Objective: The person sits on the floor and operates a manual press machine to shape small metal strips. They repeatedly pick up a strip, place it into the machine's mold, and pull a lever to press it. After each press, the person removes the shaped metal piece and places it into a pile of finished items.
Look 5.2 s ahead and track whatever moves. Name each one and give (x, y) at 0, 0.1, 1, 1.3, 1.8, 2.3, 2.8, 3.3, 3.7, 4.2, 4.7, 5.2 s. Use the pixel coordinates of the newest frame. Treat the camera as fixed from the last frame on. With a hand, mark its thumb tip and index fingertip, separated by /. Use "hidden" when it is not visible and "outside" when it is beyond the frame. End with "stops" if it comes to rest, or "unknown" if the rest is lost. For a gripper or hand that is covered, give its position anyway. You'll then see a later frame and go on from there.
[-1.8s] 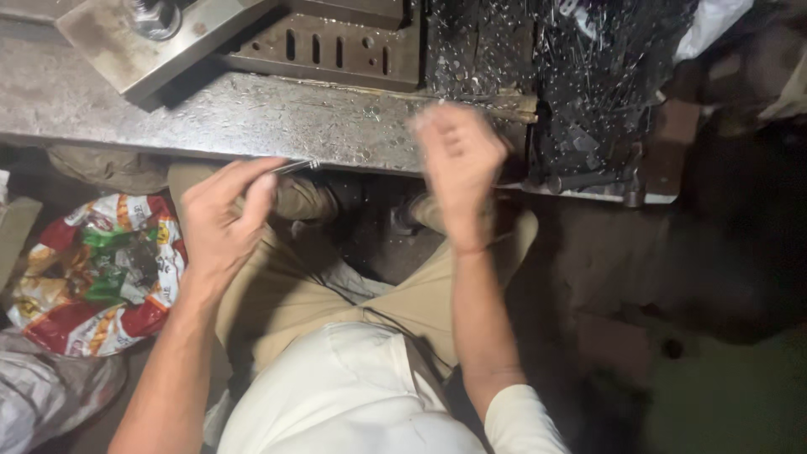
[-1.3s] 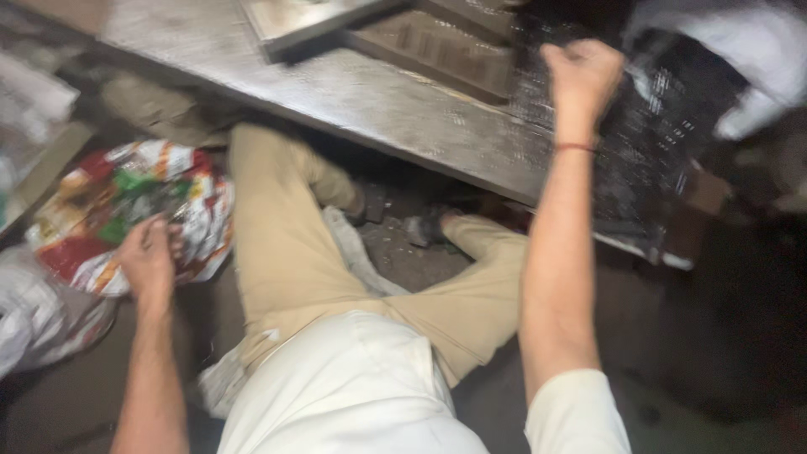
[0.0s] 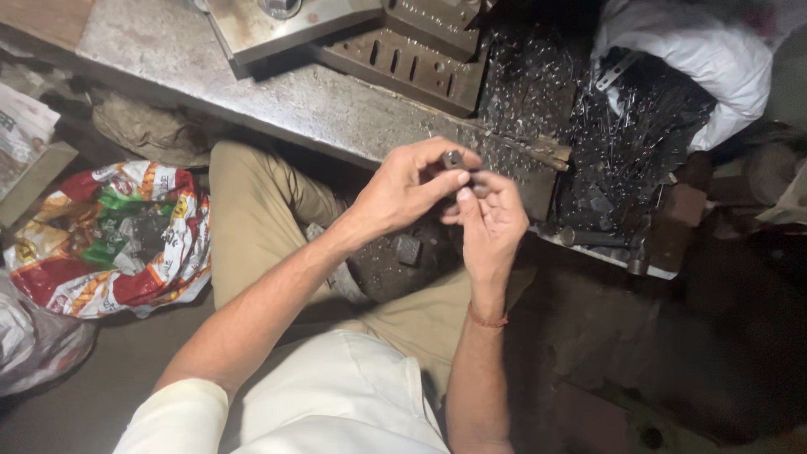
small metal strip with holes: hidden hidden hidden hidden (399, 55) (399, 55) (399, 55) (399, 55) (399, 55) (399, 55) (379, 89) (381, 121)
small metal strip with holes: (459, 169) (454, 168) (547, 19) (525, 7) (524, 17) (418, 88) (401, 106) (433, 1) outside outside hidden hidden
left hand: (464, 176)/(473, 164) (464, 174)/(475, 167) (366, 79)/(359, 61) (361, 75)/(355, 57) (359, 76)/(354, 58) (367, 91)/(362, 53) (372, 102)/(372, 77) (371, 98)/(368, 68) (369, 98)/(366, 68) (367, 98)/(365, 71) (376, 92)/(370, 46) (378, 132)/(363, 103)
right hand: (465, 190)/(472, 175) (458, 187)/(461, 180) (530, 26)/(544, 1) (507, 19)/outside (512, 21)/outside (447, 99)/(439, 82) (419, 118)/(433, 103) (460, 21)/(474, 29) (453, 4)/(467, 12) (435, 1)/(463, 16) (390, 70)/(397, 68) (401, 131)/(400, 121)

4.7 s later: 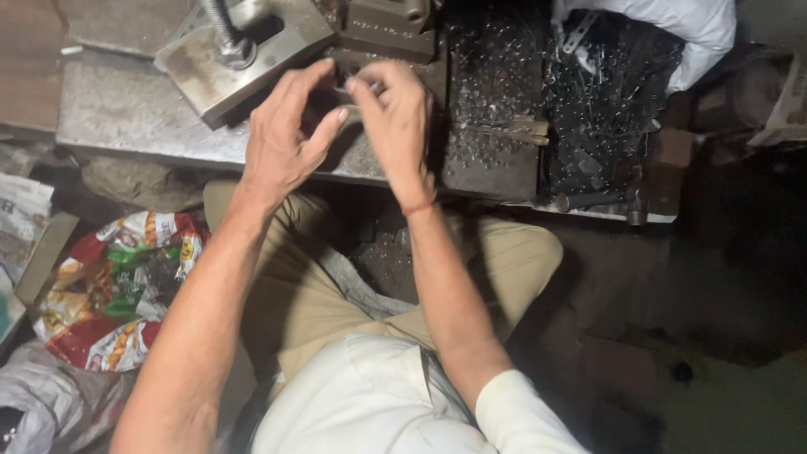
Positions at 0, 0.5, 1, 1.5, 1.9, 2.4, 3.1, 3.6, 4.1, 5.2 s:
small metal strip with holes: (345, 103) (354, 138) (360, 131) (346, 137) (130, 287) hidden hidden hidden hidden hidden
small metal strip with holes: hidden hidden hidden (530, 46) (486, 83) (420, 139) (430, 58) outside hidden (351, 105)
left hand: (341, 112)/(325, 67) (354, 149)/(331, 123) (355, 149)/(341, 125) (346, 156)/(330, 116) (146, 292)/(126, 282) (185, 249)/(177, 228) (347, 125)/(330, 81) (314, 104)/(302, 76) (308, 97)/(297, 70) (321, 115)/(315, 92)
right hand: (353, 82)/(360, 78) (376, 143)/(373, 133) (542, 99)/(547, 95) (535, 69)/(541, 73) (477, 118)/(483, 126) (444, 155)/(443, 158) (442, 93)/(447, 72) (463, 11)/outside (419, 9)/outside (380, 115)/(378, 98)

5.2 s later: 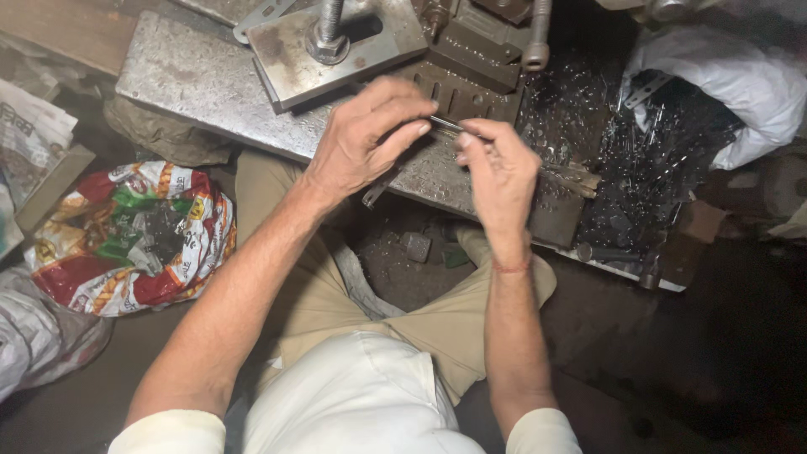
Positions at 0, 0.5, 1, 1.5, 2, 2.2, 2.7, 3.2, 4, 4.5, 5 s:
small metal strip with holes: (449, 125) (492, 75) (482, 23) (477, 18) (476, 18) hidden hidden hidden hidden hidden hidden
small metal strip with holes: hidden hidden hidden hidden hidden hidden hidden hidden (466, 202) (450, 220) (549, 63)
left hand: (424, 130)/(427, 107) (418, 121)/(418, 87) (415, 120)/(415, 99) (417, 124)/(417, 101) (414, 124)/(416, 103) (414, 119)/(416, 102) (426, 125)/(428, 115) (421, 117)/(421, 108) (435, 168)/(442, 166) (440, 207)/(443, 195) (411, 114)/(407, 88)
right hand: (468, 138)/(471, 122) (516, 99)/(530, 94) (513, 39)/(523, 49) (501, 35)/(514, 38) (482, 30)/(513, 48) (482, 29)/(511, 48) (571, 174)/(580, 170) (580, 155)/(588, 150) (487, 216)/(491, 211) (457, 230)/(454, 223) (542, 92)/(558, 66)

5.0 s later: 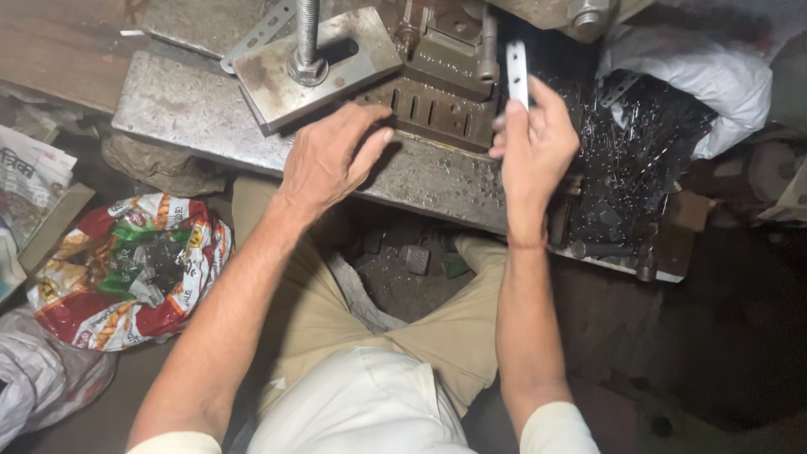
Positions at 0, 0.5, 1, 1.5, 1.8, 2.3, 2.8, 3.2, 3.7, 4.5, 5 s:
small metal strip with holes: hidden hidden hidden (414, 109) (414, 109) (414, 109) (414, 109) (414, 109) (414, 109) (440, 110) (420, 149)
small metal strip with holes: (517, 73) (523, 52) (505, 62) (487, 72) (459, 55) (487, 87) (451, 37) (450, 34) (449, 30) hidden hidden
left hand: (389, 131)/(383, 107) (384, 129)/(377, 107) (385, 133)/(377, 113) (380, 136)/(373, 118) (381, 135)/(376, 116) (384, 135)/(377, 119) (383, 138)/(376, 121) (384, 138)/(377, 122) (384, 140)/(377, 124) (415, 144)/(424, 113) (402, 162)/(406, 153)
right hand: (513, 101)/(526, 76) (516, 77)/(530, 48) (497, 70)/(511, 40) (503, 97)/(508, 87) (483, 84)/(482, 74) (502, 109)/(522, 100) (474, 54)/(493, 55) (472, 43)/(482, 44) (462, 39)/(513, 25) (566, 188)/(583, 181) (562, 114)/(575, 111)

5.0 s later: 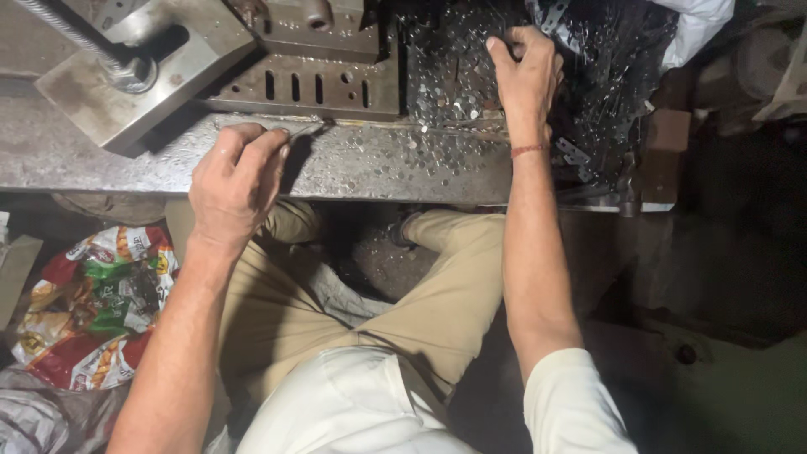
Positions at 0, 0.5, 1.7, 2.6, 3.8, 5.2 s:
small metal strip with holes: (300, 130) (295, 130) (84, 315) hidden hidden hidden
small metal strip with holes: hidden (530, 38) (363, 231) (336, 279) hidden (318, 58)
left hand: (288, 148)/(283, 138) (282, 148)/(273, 136) (84, 320)/(66, 312) (302, 291)/(306, 279) (217, 152)/(210, 137) (238, 170)/(211, 126)
right hand: (496, 45)/(512, 37) (508, 37)/(526, 21) (383, 240)/(375, 230) (365, 275)/(358, 266) (335, 47)/(329, 6) (350, 75)/(366, 71)

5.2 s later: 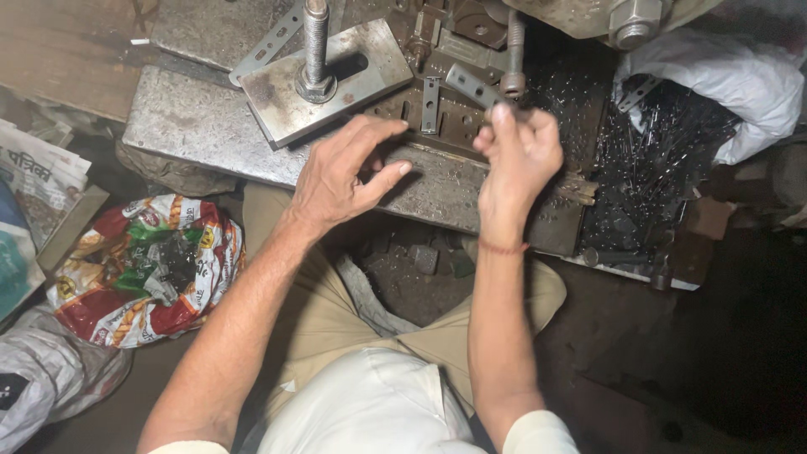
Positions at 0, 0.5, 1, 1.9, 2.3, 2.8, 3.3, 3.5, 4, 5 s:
small metal strip with holes: (430, 105) (430, 105) (430, 105) (407, 161) (416, 156) hidden hidden hidden hidden hidden
small metal strip with holes: (477, 88) (470, 45) (465, 44) hidden hidden hidden hidden hidden hidden (437, 138)
small metal strip with holes: hidden hidden hidden hidden (574, 121) (538, 162) (492, 214) (524, 148) (492, 145) (427, 137)
left hand: (406, 169)/(399, 127) (407, 168)/(401, 138) (404, 169)/(401, 140) (410, 170)/(412, 154) (417, 164)/(420, 145) (203, 257)/(190, 243) (259, 232)/(237, 207) (347, 185)/(345, 167) (371, 142)/(359, 131) (376, 160)/(369, 124)
right hand: (502, 109)/(514, 109) (498, 56)/(504, 58) (476, 49)/(499, 65) (496, 170)/(503, 153) (564, 139)/(578, 141) (538, 228)/(546, 220) (491, 236)/(494, 223) (515, 175)/(527, 150) (532, 27)/(533, 38) (455, 147)/(449, 131)

